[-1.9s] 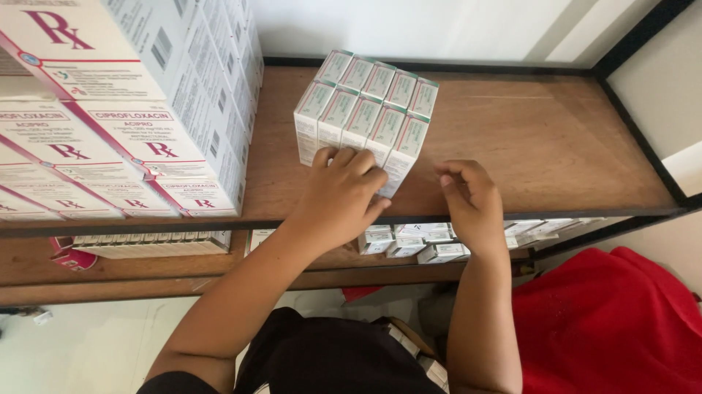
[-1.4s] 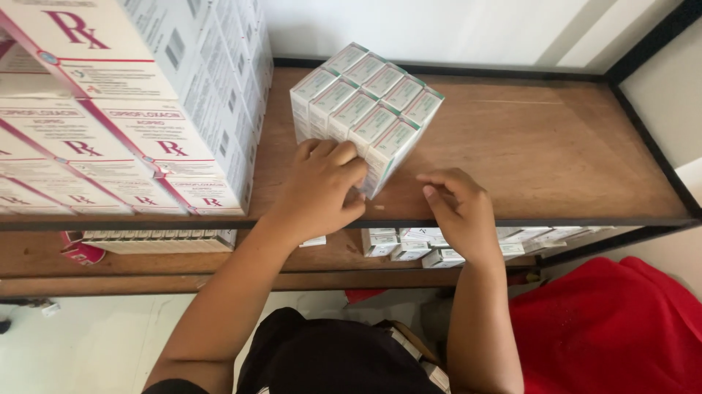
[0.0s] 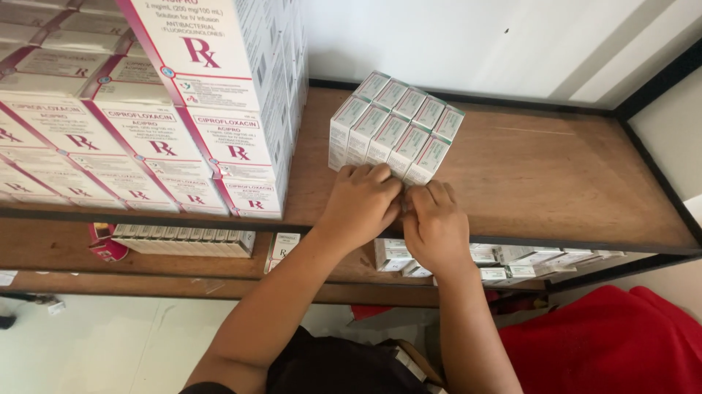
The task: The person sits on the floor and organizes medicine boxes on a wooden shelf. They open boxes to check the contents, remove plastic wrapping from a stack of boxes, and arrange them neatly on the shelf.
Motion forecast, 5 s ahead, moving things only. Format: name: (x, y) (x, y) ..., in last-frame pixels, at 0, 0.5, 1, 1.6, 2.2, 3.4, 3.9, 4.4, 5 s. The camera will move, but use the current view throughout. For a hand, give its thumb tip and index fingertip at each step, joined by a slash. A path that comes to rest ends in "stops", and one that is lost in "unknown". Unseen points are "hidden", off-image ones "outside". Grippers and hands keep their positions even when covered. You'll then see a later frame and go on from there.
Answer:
bundle of white and green medicine boxes: (395, 131) (392, 132) (388, 140) stops
clear plastic wrap: (395, 131) (392, 132) (388, 140) (382, 145) (384, 144) (385, 148) (386, 144) (388, 149) (420, 177)
left hand: (394, 202)/(389, 194) (391, 205)/(393, 197) (391, 209)/(380, 207) (382, 202)/(371, 207) (379, 212)/(374, 211) (376, 214)/(375, 211) (371, 210)/(375, 207) (371, 218)/(364, 219) (368, 201)/(363, 202)
right hand: (416, 211)/(410, 203) (412, 208)/(408, 191) (399, 209)/(406, 208) (397, 223)/(398, 226) (404, 216)/(404, 210) (418, 217)/(418, 214) (397, 209)/(408, 213) (404, 221)/(410, 218) (437, 214)/(427, 206)

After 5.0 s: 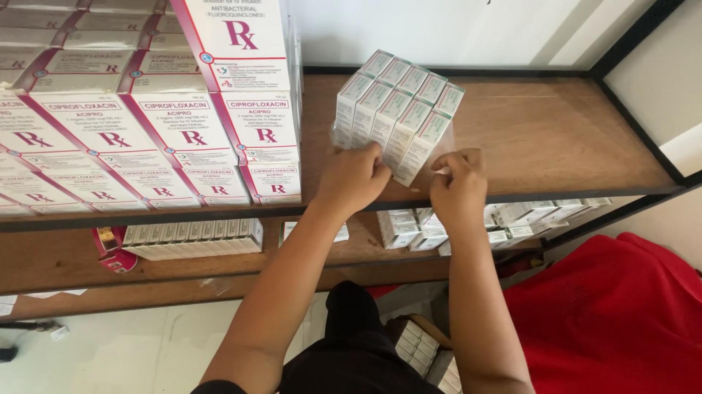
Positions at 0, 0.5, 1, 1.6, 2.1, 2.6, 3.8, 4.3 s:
bundle of white and green medicine boxes: (396, 115) (398, 115) (400, 110) (406, 112) (404, 111) (413, 114) (414, 103) (454, 104)
clear plastic wrap: (430, 142) (457, 147) (456, 144) (459, 106) hidden hidden hidden hidden
single white and green Rx medicine box: hidden hidden hidden hidden hidden hidden (413, 140) (433, 134)
left hand: (385, 169)/(380, 171) (389, 155)/(377, 156) (437, 157)/(372, 80) (420, 161)/(388, 92) (418, 155)/(382, 86) (414, 163)/(386, 78) (386, 89)/(353, 77) (422, 69)/(405, 59)
right hand: (447, 175)/(438, 169) (480, 171)/(480, 164) (474, 174)/(474, 170) (477, 95)/(473, 87) (471, 104)/(447, 113) (492, 100)/(451, 100) (481, 35)/(414, 52) (530, 56)/(472, 64)

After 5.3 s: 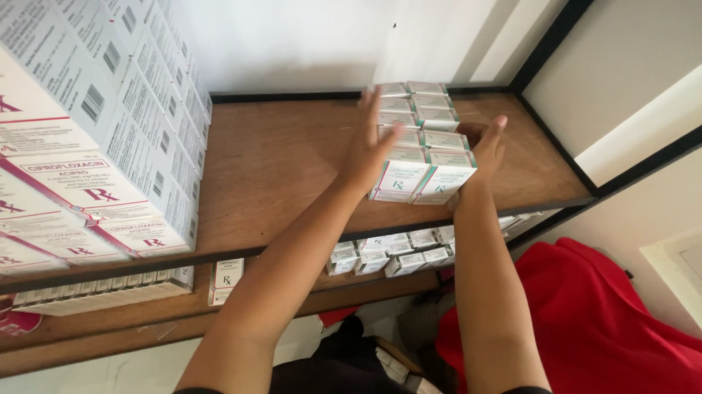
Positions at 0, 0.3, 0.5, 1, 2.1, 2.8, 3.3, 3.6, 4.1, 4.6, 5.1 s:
clear plastic wrap: hidden hidden hidden hidden (456, 189) (491, 187) (457, 284) (432, 325) (315, 301) (294, 297) (302, 276)
single white and green Rx medicine box: (399, 176) (405, 177) (409, 174) (412, 174) (427, 172) (406, 181) stops
left hand: (391, 117)/(372, 85) (418, 193)/(404, 98) (416, 191)/(385, 89) (420, 186)/(387, 95) (438, 187)/(428, 108) (454, 192)/(485, 165) (453, 223)/(504, 218) (405, 323)/(409, 316) (280, 282)/(285, 283) (290, 275)/(277, 269) (266, 234)/(261, 224)
right hand: (504, 118)/(461, 128) (506, 120)/(484, 130) (525, 123)/(466, 119) (475, 131)/(460, 132) (454, 196)/(460, 168) (495, 202)/(500, 200) (455, 303)/(454, 301) (445, 333)/(443, 331) (334, 356)/(345, 316) (357, 362)/(366, 343) (353, 364)/(360, 349)

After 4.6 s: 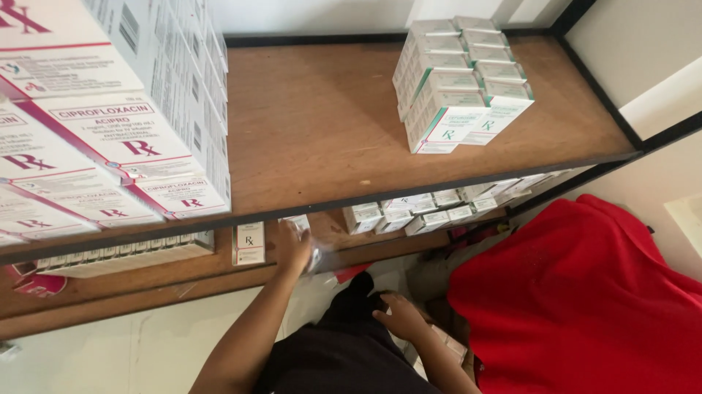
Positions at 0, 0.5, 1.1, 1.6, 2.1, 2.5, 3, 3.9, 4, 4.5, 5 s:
bundle of white and green medicine boxes: (461, 85) (461, 85) (461, 85) (461, 85) (470, 100) (469, 91) (467, 88) (481, 79) (482, 78) (488, 74) (488, 74)
clear plastic wrap: (311, 252) (320, 231) hidden hidden hidden hidden hidden hidden hidden hidden hidden
single white and green Rx medicine box: (448, 124) (448, 124) (448, 124) (448, 124) (455, 136) (451, 130) (459, 125) (464, 123) (460, 125) (411, 128) (405, 126)
left hand: (308, 231)/(293, 224) (283, 188)/(277, 178) (279, 186)/(270, 179) (368, 296)/(369, 272) (435, 170)/(400, 76) (441, 155)/(408, 62) (446, 150)/(418, 61) (447, 146)/(432, 112) (445, 150)/(431, 119) (400, 177)/(377, 168) (394, 151)/(372, 116)
right hand: (375, 313)/(383, 296) (372, 315)/(377, 301) (371, 306)/(376, 291) (408, 259)/(403, 254) (523, 113)/(534, 102) (525, 105)/(506, 98) (533, 81)/(497, 78) (478, 121)/(495, 93) (473, 125)/(490, 95) (415, 148)/(442, 86) (423, 106)/(398, 74)

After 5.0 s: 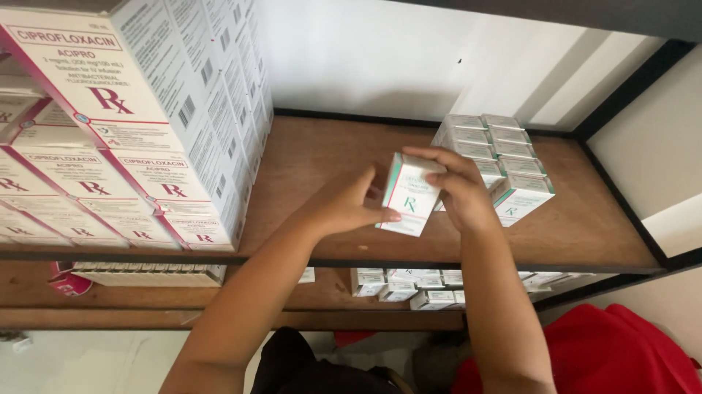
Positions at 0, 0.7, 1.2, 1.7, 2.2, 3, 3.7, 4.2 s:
single white and green Rx medicine box: (411, 195) (390, 196) (388, 200) (384, 200) (386, 198) (381, 216) (380, 215) (369, 209)
left hand: (397, 216)/(383, 181) (375, 222)/(360, 202) (375, 218)/(368, 173) (393, 234)/(362, 166) (370, 228)/(367, 174) (361, 243)/(374, 189) (359, 243)/(374, 191) (366, 228)/(347, 172)
right hand: (430, 179)/(412, 147) (404, 178)/(395, 162) (395, 191)/(388, 173) (393, 192)/(390, 171) (410, 187)/(404, 172) (408, 213)/(405, 196) (404, 214)/(405, 196) (380, 224)/(384, 192)

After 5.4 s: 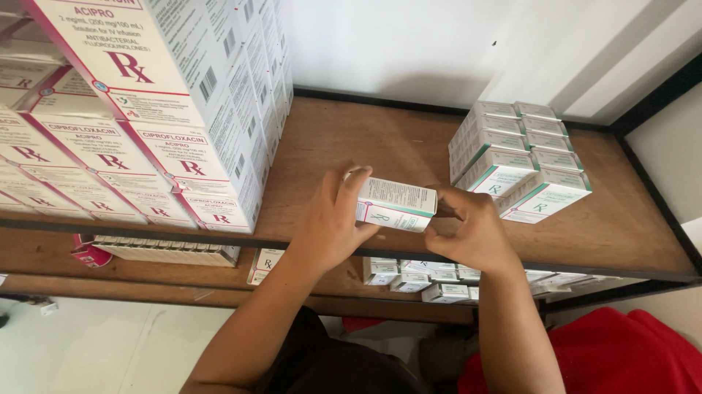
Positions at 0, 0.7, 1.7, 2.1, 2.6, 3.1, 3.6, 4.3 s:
single white and green Rx medicine box: (396, 205) (391, 201) (400, 189) (400, 191) (399, 193) (399, 193) (402, 190) (386, 189)
left hand: (378, 227)/(366, 167) (391, 236)/(352, 168) (394, 254)/(378, 195) (396, 254)/(380, 200) (399, 256)/(376, 201) (399, 257)/(374, 207) (398, 252)/(368, 181) (351, 221)/(361, 165)
right hand: (430, 229)/(424, 195) (448, 200)/(435, 183) (467, 134)/(441, 127) (468, 137)/(439, 127) (457, 136)/(435, 124) (457, 137)/(435, 125) (466, 162)/(443, 133) (433, 192)/(423, 187)

